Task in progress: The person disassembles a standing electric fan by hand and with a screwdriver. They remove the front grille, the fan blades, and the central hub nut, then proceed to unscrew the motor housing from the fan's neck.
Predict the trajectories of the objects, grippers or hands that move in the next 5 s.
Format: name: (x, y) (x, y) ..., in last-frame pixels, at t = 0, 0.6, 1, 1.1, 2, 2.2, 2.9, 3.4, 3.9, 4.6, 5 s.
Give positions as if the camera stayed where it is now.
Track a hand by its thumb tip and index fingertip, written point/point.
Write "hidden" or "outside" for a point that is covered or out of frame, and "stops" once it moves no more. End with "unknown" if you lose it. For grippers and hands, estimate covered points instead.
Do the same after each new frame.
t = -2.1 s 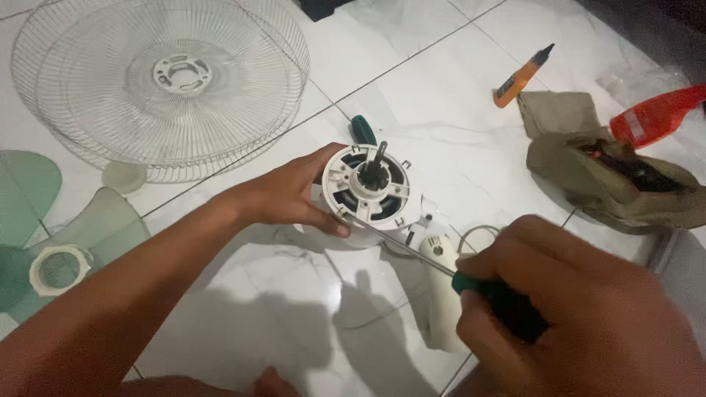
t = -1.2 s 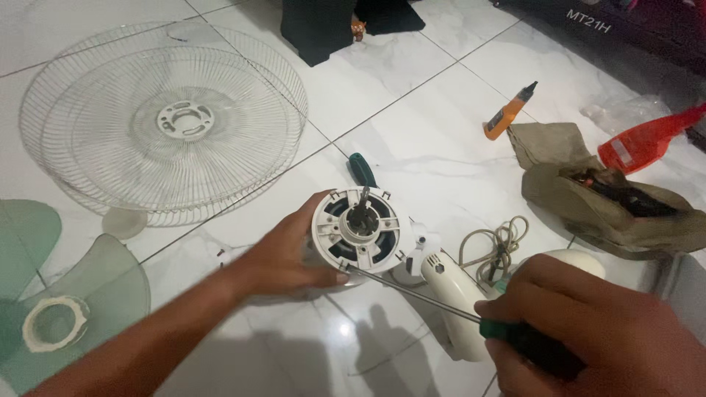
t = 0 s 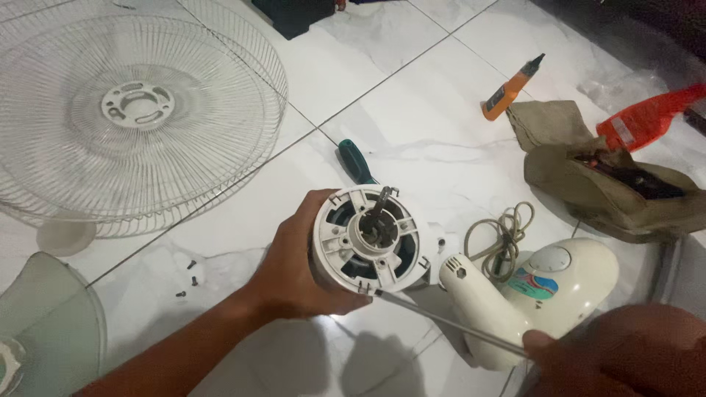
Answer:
white fan motor housing: (366, 243) (367, 242) (368, 241) (370, 241) (367, 226) (360, 225) (359, 219) (357, 223) (356, 224) (358, 230) (349, 226)
long screwdriver with green and black handle: (510, 347) (417, 370) (409, 374) (410, 369) (410, 321) (406, 302) (387, 274) (383, 263) (399, 250) (365, 272) (393, 251)
left hand: (368, 298)/(355, 200) (367, 297)/(355, 200) (365, 302)/(356, 198) (369, 300)/(358, 199) (381, 231)/(368, 173) (376, 209)/(367, 171) (364, 185)/(351, 171) (359, 179)/(351, 176) (361, 186)/(350, 177) (357, 188)/(349, 181) (346, 180)/(344, 181)
right hand: (508, 375)/(489, 341) (420, 390)/(416, 381) (418, 386)/(413, 382) (417, 383)/(411, 379) (408, 334)/(407, 327) (407, 318)/(404, 313) (390, 287)/(390, 274) (382, 277)/(383, 261) (426, 288)/(426, 297) (358, 280)/(361, 279) (376, 250)/(398, 306)

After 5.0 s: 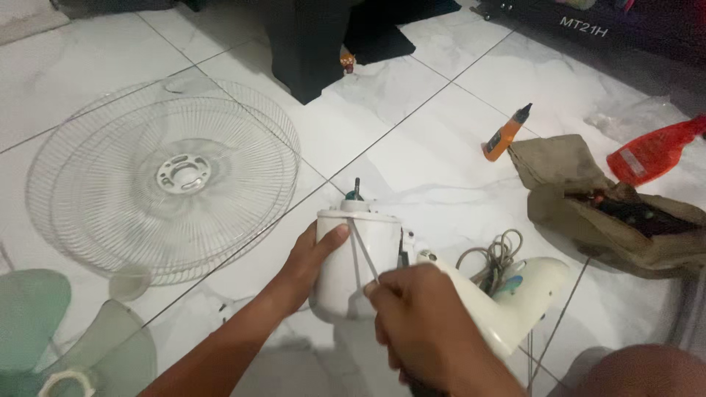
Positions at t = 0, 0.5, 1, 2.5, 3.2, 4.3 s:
white fan motor housing: (353, 262) (352, 260) (349, 266) (352, 282) (351, 264) (349, 271)
long screwdriver with green and black handle: (378, 285) (414, 292) (417, 286) (380, 237) (415, 166) (407, 155)
left hand: (345, 224)/(350, 222) (343, 223)/(353, 221) (344, 226)/(352, 226) (357, 265)/(349, 231) (336, 318)/(339, 221) (330, 338)/(336, 230)
right hand: (364, 284)/(383, 333) (375, 266)/(385, 286) (379, 258)/(366, 263) (357, 244)/(355, 228) (361, 200)/(392, 193) (363, 206)/(408, 188)

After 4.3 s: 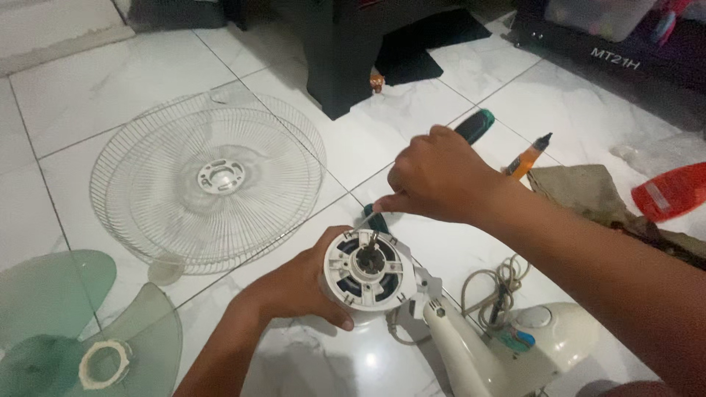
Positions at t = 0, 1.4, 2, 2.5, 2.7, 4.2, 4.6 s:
long screwdriver with green and black handle: (426, 172) (415, 179) (413, 188) (413, 168) (429, 139) hidden (415, 165)
left hand: (345, 331)/(356, 236) (346, 331)/(361, 238) (387, 311)/(347, 247) (386, 312)/(353, 236) (386, 311)/(355, 232) (387, 319)/(363, 244) (387, 320)/(363, 245)
right hand: (383, 215)/(425, 202) (378, 218)/(401, 207) (379, 221)/(400, 212) (385, 213)/(416, 188) (381, 182)/(401, 149) (372, 184)/(389, 203) (380, 208)/(405, 192)

